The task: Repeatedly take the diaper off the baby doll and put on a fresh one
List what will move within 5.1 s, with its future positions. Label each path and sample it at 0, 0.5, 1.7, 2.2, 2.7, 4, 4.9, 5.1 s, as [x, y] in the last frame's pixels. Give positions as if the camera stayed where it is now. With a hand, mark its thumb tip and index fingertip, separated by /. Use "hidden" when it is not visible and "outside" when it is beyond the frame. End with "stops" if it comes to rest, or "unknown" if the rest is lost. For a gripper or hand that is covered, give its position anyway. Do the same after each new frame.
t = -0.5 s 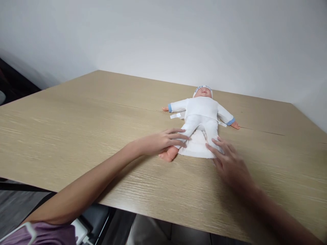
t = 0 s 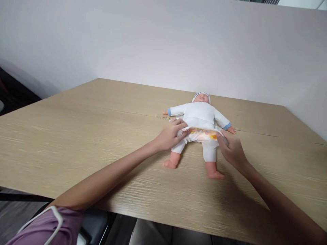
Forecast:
white disposable diaper: [199, 135] [198, 126] [199, 143] [198, 143] [197, 144] [195, 141] [196, 141] [198, 140]
right hand: [217, 135]/[216, 141] [210, 114]/[207, 118] [218, 142]/[228, 148] [207, 126]/[219, 132] [211, 140]/[208, 128] [184, 130]/[193, 130] [197, 129]/[200, 133] [202, 161]/[203, 161]

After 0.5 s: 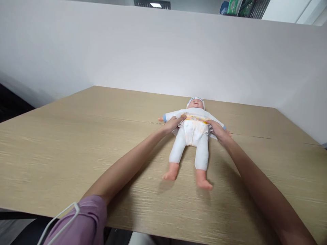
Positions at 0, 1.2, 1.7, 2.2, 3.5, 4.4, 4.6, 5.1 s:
white disposable diaper: [194, 131] [196, 148] [194, 148] [193, 150] [191, 146] [191, 147] [193, 146] [193, 144]
right hand: [205, 119]/[202, 123] [214, 146]/[224, 152] [202, 131]/[214, 136] [206, 145]/[203, 133] [180, 136]/[189, 136] [191, 135]/[194, 139] [198, 167]/[199, 166] [196, 161]/[198, 161]

